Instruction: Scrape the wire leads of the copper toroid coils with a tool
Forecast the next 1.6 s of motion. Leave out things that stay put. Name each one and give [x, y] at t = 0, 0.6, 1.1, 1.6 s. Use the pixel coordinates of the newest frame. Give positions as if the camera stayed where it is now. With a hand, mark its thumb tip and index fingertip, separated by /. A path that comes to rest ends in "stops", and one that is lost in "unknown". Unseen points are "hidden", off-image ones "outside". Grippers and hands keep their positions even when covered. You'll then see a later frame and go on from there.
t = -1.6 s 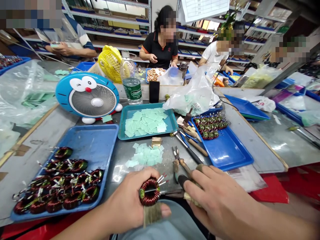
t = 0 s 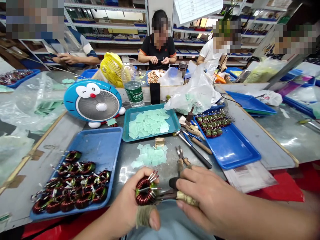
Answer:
copper toroid coil: [146, 191] [150, 203] [145, 189] [148, 192]
pliers with tape-wrapped handles: [178, 195] [192, 203] [179, 193] [177, 198]
left hand: [166, 228]/[154, 187] [168, 214]/[158, 194] [166, 228]/[153, 185] [162, 234]/[156, 188]
right hand: [181, 201]/[181, 199] [200, 204]/[196, 202] [184, 199]/[184, 201] [181, 209]/[181, 206]

